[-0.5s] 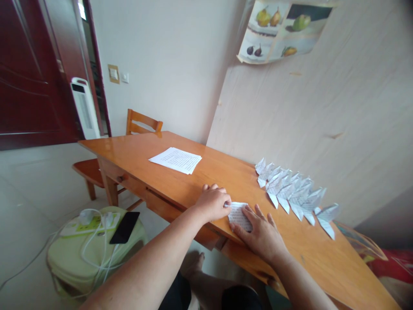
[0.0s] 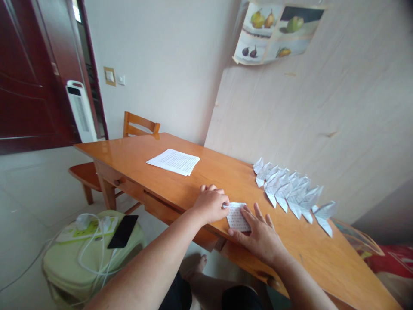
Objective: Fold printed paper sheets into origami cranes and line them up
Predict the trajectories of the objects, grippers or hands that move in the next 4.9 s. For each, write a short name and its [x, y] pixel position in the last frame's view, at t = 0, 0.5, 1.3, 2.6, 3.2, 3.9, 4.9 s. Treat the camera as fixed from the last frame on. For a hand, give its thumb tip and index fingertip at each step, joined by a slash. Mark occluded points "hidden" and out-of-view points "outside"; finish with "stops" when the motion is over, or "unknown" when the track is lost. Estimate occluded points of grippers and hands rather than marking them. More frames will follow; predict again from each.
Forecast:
folded printed paper square: [237, 216] [237, 212] [244, 219] [247, 209] [240, 201] [248, 208] [249, 202]
left hand: [227, 208]/[227, 208] [236, 218]/[234, 223] [238, 247]/[246, 231] [232, 194]/[232, 189] [235, 196]/[231, 187] [240, 205]/[236, 205] [235, 208]/[238, 203]
right hand: [230, 231]/[240, 210] [242, 218]/[245, 204] [270, 206]/[258, 206] [260, 217]/[257, 207] [260, 211]/[255, 201] [270, 209]/[261, 204] [263, 211]/[256, 211]

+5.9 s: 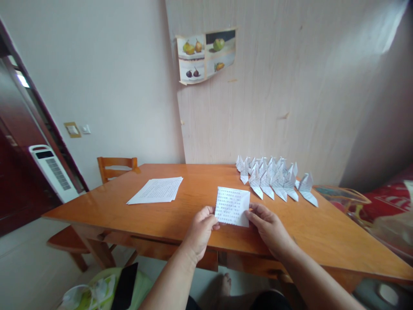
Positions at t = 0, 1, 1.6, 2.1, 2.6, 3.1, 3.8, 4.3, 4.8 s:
folded printed paper square: [232, 207] [237, 222] [237, 236] [234, 218] [226, 217] [227, 217] [227, 217] [230, 224] [228, 252]
left hand: [219, 219]/[223, 215] [215, 217]/[220, 212] [221, 223]/[225, 215] [221, 218]/[218, 207] [212, 211]/[209, 206] [212, 211]/[210, 207] [212, 213]/[210, 206] [214, 213]/[212, 208] [218, 225]/[216, 228]
right hand: [247, 210]/[243, 209] [248, 214]/[245, 207] [246, 213]/[240, 207] [251, 209]/[248, 204] [246, 215]/[245, 216] [246, 215]/[244, 216] [246, 215]/[245, 215] [247, 215]/[247, 215] [244, 230]/[243, 230]

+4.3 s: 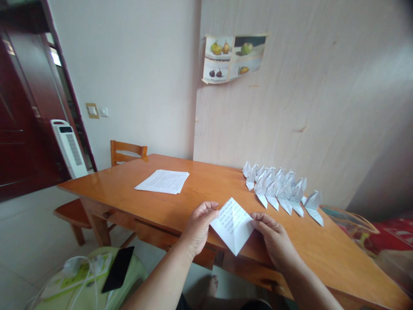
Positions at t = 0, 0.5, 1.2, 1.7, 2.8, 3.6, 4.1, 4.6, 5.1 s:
folded printed paper square: [234, 226] [230, 251] [231, 288] [226, 298] [206, 283] [203, 291] [200, 294] [217, 277] [239, 234]
left hand: [220, 211]/[218, 207] [223, 224]/[220, 227] [220, 256]/[217, 254] [213, 269]/[219, 258] [200, 261]/[203, 257] [191, 260]/[190, 264] [182, 262]/[179, 279] [189, 256]/[188, 255] [218, 225]/[221, 225]
right hand: [252, 220]/[251, 220] [248, 233]/[246, 233] [238, 289]/[228, 272] [228, 305]/[219, 281] outside outside outside [244, 281]/[246, 299] [259, 232]/[258, 225]

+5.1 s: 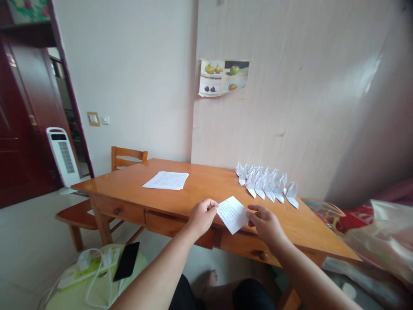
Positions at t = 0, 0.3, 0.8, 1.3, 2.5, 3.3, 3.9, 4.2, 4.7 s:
folded printed paper square: [233, 214] [236, 215] [238, 214] [238, 211] [238, 211] [239, 212] [237, 213] [243, 210] [243, 215]
left hand: [216, 208]/[219, 209] [220, 211]/[223, 212] [231, 220]/[234, 214] [234, 219]/[236, 215] [236, 220]/[235, 221] [233, 214]/[229, 218] [229, 216]/[232, 214] [231, 214]/[238, 204] [231, 215]/[238, 215]
right hand: [247, 212]/[247, 208] [250, 212]/[250, 208] [251, 209]/[252, 211] [242, 229]/[238, 216] [245, 216]/[240, 217] [258, 210]/[257, 206] [252, 217]/[249, 218] [251, 220]/[249, 222] [258, 213]/[253, 210]

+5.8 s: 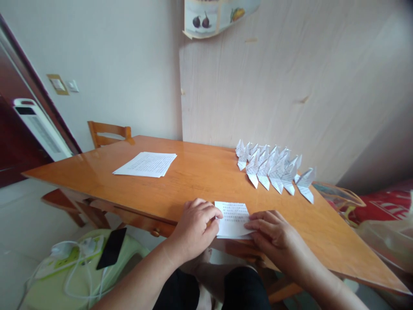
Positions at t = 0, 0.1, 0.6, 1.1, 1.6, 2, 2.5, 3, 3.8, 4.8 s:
left hand: [217, 220]/[223, 222] [216, 225]/[224, 227] [217, 220]/[222, 223] [207, 225]/[218, 231] [205, 226]/[218, 232] [205, 226]/[218, 231] [207, 226]/[217, 230] [212, 225]/[215, 230] [226, 221]/[218, 225] [225, 221]/[217, 225]
right hand: [254, 234]/[245, 231] [253, 235]/[244, 233] [250, 226]/[244, 224] [249, 224]/[247, 223] [244, 212]/[247, 222] [243, 213]/[250, 221] stops

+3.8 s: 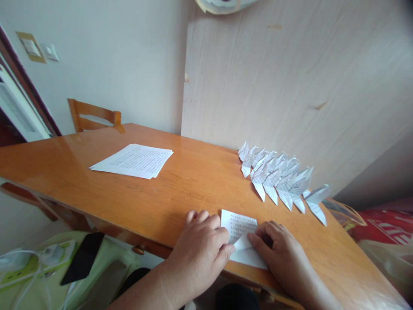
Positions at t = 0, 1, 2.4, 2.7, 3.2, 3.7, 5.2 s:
left hand: [233, 247]/[222, 252] [231, 247]/[221, 253] [231, 247]/[245, 245] [230, 248]/[247, 245] [230, 247]/[247, 242] [230, 247]/[249, 243] [226, 241]/[248, 244]
right hand: [250, 234]/[259, 246] [251, 232]/[260, 246] [250, 234]/[255, 239] [254, 233]/[255, 238] [266, 231]/[261, 226] [259, 250]/[248, 239] [252, 272]/[237, 253]

